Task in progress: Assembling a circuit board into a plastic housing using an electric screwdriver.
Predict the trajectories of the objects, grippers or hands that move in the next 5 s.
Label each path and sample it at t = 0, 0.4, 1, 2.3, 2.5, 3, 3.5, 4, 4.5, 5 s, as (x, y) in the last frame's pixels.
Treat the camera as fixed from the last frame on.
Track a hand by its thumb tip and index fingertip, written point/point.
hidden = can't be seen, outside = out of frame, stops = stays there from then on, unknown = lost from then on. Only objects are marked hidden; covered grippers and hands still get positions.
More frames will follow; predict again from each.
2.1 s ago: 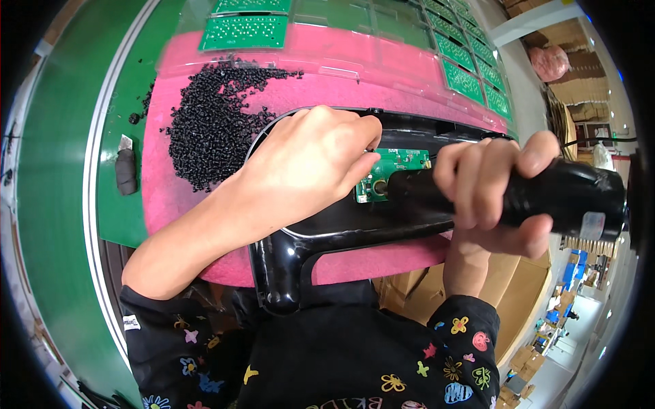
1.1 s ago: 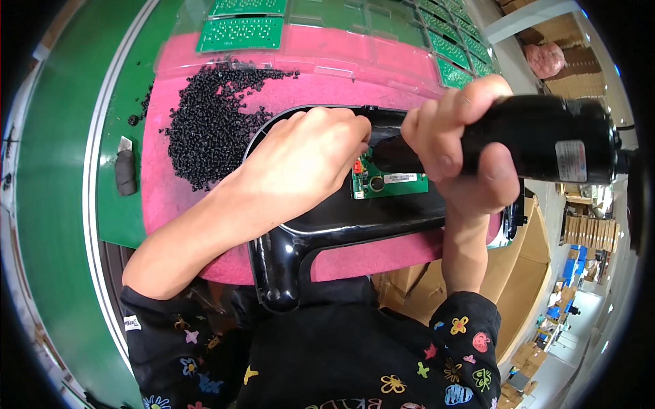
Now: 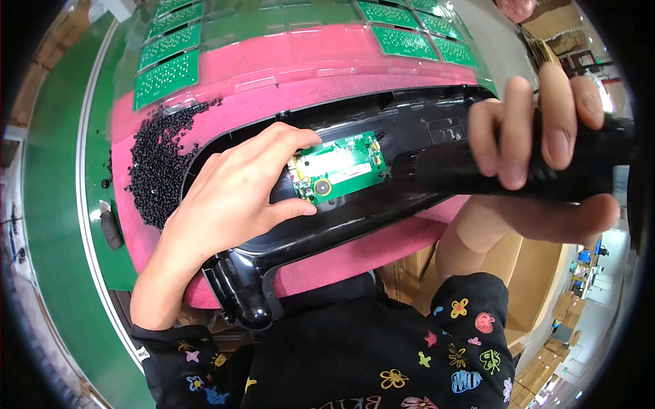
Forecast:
black electric screwdriver: (522, 162) (506, 137) (505, 125) (453, 94) (448, 91) stops
black plastic housing with circuit board: (353, 194) (353, 194) (353, 194) (357, 173) hidden (28, 221) (56, 273) (71, 322) stops
black plastic housing: hidden hidden hidden (572, 273) (513, 254) (482, 244) (486, 225) (544, 256) (403, 286) (355, 246)
left hand: (302, 208)/(316, 142) (298, 209)/(315, 148) (297, 179)/(306, 141) (171, 222)/(163, 186) (56, 287)/(51, 263) (40, 261)/(42, 246) (58, 265)/(46, 254) (219, 284)/(230, 281) (324, 286)/(337, 254) (286, 196)/(287, 174)
right hand: (604, 259)/(595, 118) (598, 183)/(548, 91) (591, 213)/(492, 92) (546, 133)/(525, 171) (573, 182)/(558, 198) (481, 249)/(490, 253) (472, 253)/(468, 255) (548, 258)/(543, 254) (454, 272)/(451, 271) (256, 131)/(231, 100)

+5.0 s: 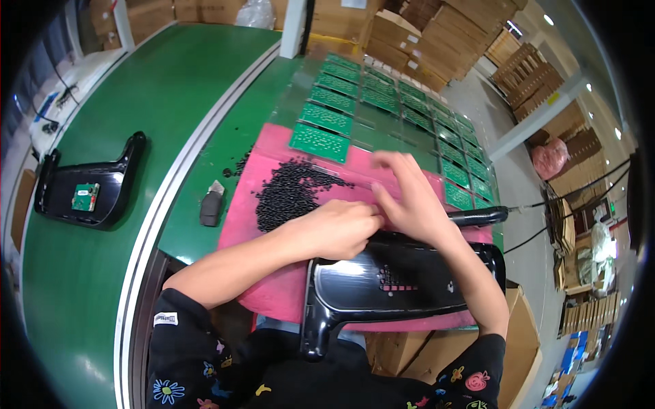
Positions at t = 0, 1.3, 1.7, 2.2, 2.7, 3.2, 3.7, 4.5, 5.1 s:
black electric screwdriver: (469, 218) (469, 218) (469, 218) (469, 218) (469, 218) (469, 218) (469, 218) (469, 218) (470, 197)
black plastic housing: (404, 278) (400, 253) stops
green circuit board: (319, 142) (427, 212) (426, 211) (419, 267) (415, 247) (408, 241) (408, 240) (405, 232) (405, 235)
left hand: (363, 239)/(370, 227) (394, 212)/(401, 173) (383, 236)/(407, 185) (373, 276)/(405, 241) (372, 261)/(394, 227) (361, 257)/(381, 219) (360, 261)/(381, 221) (362, 254)/(385, 213) (313, 161)/(320, 148)
right hand: (379, 187)/(378, 164) (444, 219)/(447, 211) (440, 248)/(458, 202) (453, 265)/(445, 257) (438, 275)/(445, 241) (433, 266)/(438, 234) (431, 261)/(437, 236) (431, 259)/(436, 226) (496, 189)/(504, 180)

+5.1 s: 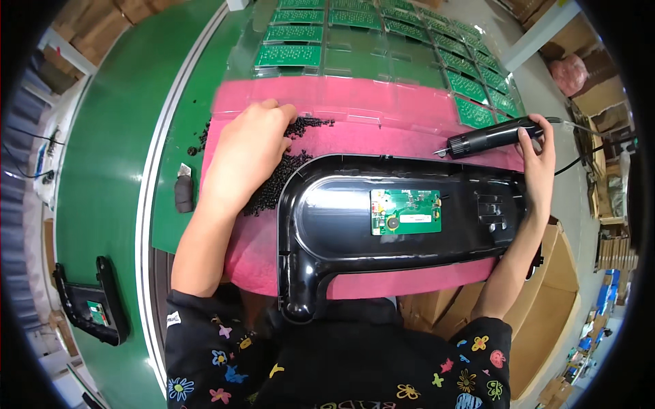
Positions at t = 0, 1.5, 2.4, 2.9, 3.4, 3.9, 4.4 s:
black electric screwdriver: (493, 136) (499, 198) (488, 194) (521, 199) (520, 194) (517, 187) (498, 207)
small bunch of black screws: hidden (395, 187) (385, 183) hidden hidden hidden (385, 210)
left hand: (284, 135)/(287, 117) (384, 191)/(388, 168) (377, 187)/(384, 172) (378, 204)/(381, 193) (372, 220)/(382, 209) (371, 217)/(378, 207) (384, 214)/(386, 207)
right hand: (524, 129)/(533, 116) (571, 232)/(571, 188) (547, 225)/(548, 180) (571, 222)/(558, 177) (539, 193)/(521, 157) (527, 188)/(512, 155) (569, 201)/(561, 180)

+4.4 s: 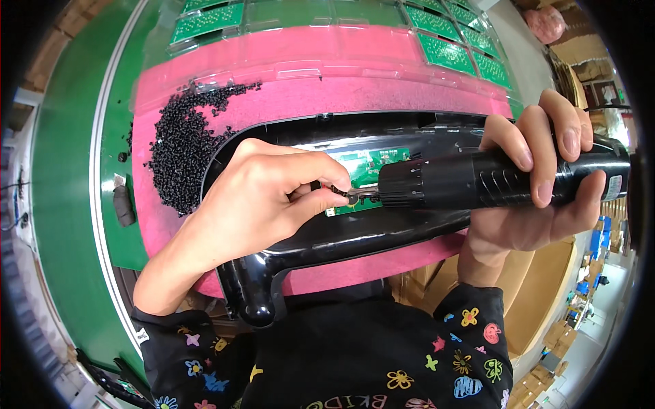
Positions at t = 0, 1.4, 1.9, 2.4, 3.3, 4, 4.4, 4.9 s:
black electric screwdriver: (496, 178) (484, 113) (495, 179) (496, 193) (489, 207) (503, 214) (517, 213) (545, 175)
small bunch of black screws: (340, 191) hidden (335, 178) (351, 196) hidden (350, 200) hidden hidden
left hand: (339, 195)/(340, 187) (322, 154)/(310, 147) (333, 183)/(327, 173) (336, 191)/(331, 184) (327, 182)/(322, 166) (344, 210)/(343, 193) (342, 212)/(349, 184) (329, 202)/(338, 179)
right hand: (601, 186)/(586, 148) (423, 204)/(413, 103) (608, 221)/(586, 157) (593, 250)/(571, 168) (460, 336)/(443, 201) (599, 304)/(606, 206) (611, 271)/(607, 174) (608, 263)/(581, 156)

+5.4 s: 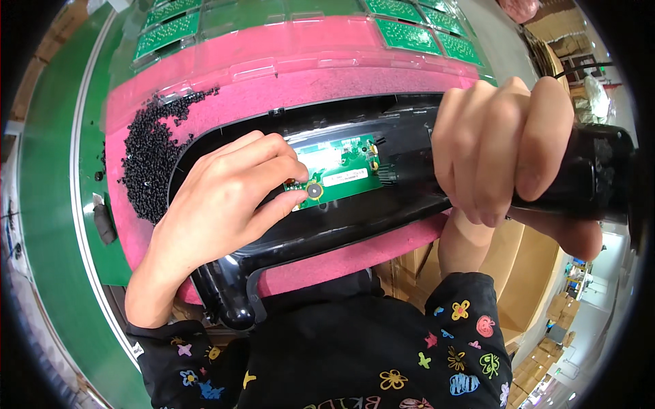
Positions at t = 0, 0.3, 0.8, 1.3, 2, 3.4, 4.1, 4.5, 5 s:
black electric screwdriver: (512, 172) (505, 152) (474, 84) (420, 42) (436, 59) stops
black plastic housing: (348, 184) (348, 184) (346, 185) (355, 177) (351, 154) (359, 137) (344, 133) (351, 139) (368, 127)
green circuit board: (336, 171) (336, 171) (330, 181) (331, 187) (302, 175) (306, 173) (287, 164) (303, 174) (319, 179)
large open cardboard box: (527, 266) (527, 266) (527, 266) (527, 266) (513, 271) (525, 242) (562, 258) (558, 253) (553, 178)
left hand: (291, 198)/(293, 180) (286, 193)/(289, 177) (251, 147)/(242, 130) (259, 158)/(250, 143) (232, 143)/(214, 143) (246, 148)/(234, 134) (212, 139)/(204, 113) (226, 143)/(216, 135) (215, 149)/(206, 133)
right hand: (571, 283)/(533, 186) (564, 264)/(520, 171) (558, 57)/(526, 39) (479, 27)/(515, 33) (504, 242)/(510, 252) (501, 254)/(516, 243) (558, 263)/(578, 275) (556, 272)/(539, 310) (542, 227)/(544, 216)

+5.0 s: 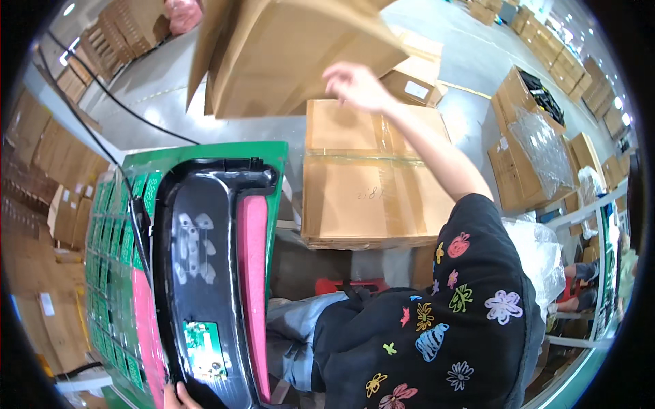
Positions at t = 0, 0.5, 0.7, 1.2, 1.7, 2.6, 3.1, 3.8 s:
black plastic housing: (203, 286) outside outside outside stops
green circuit board: (205, 350) outside outside outside outside hidden hidden hidden
large open cardboard box: (297, 53) (230, 103) stops
tape-wrapped cutter blade: outside outside outside outside outside (304, 259) (345, 163) (373, 156)
left hand: (180, 385)/(176, 383) outside outside outside outside (337, 284)/(333, 278) (353, 259)/(331, 237) (347, 271)/(331, 264)
right hand: (334, 83)/(325, 78) (315, 214)/(314, 217) (320, 240)/(314, 244) (315, 249)/(311, 247) (311, 275)/(303, 272) (344, 303)/(329, 291) (348, 166)/(345, 154) (374, 158)/(372, 155)

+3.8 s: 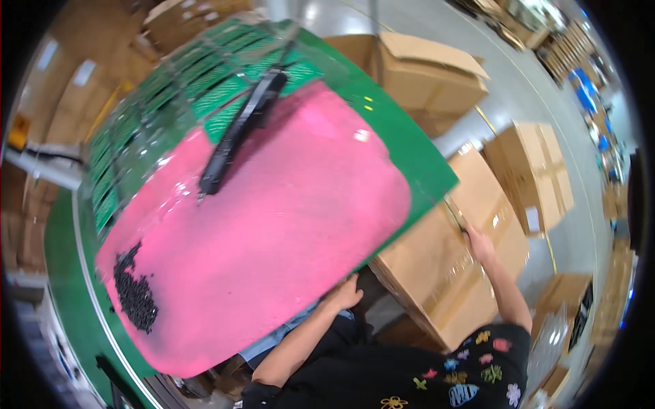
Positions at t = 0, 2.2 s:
left hand: (362, 292)/(356, 273) (362, 220)/(355, 210)
right hand: (466, 235)/(466, 230) (521, 261)/(524, 257)

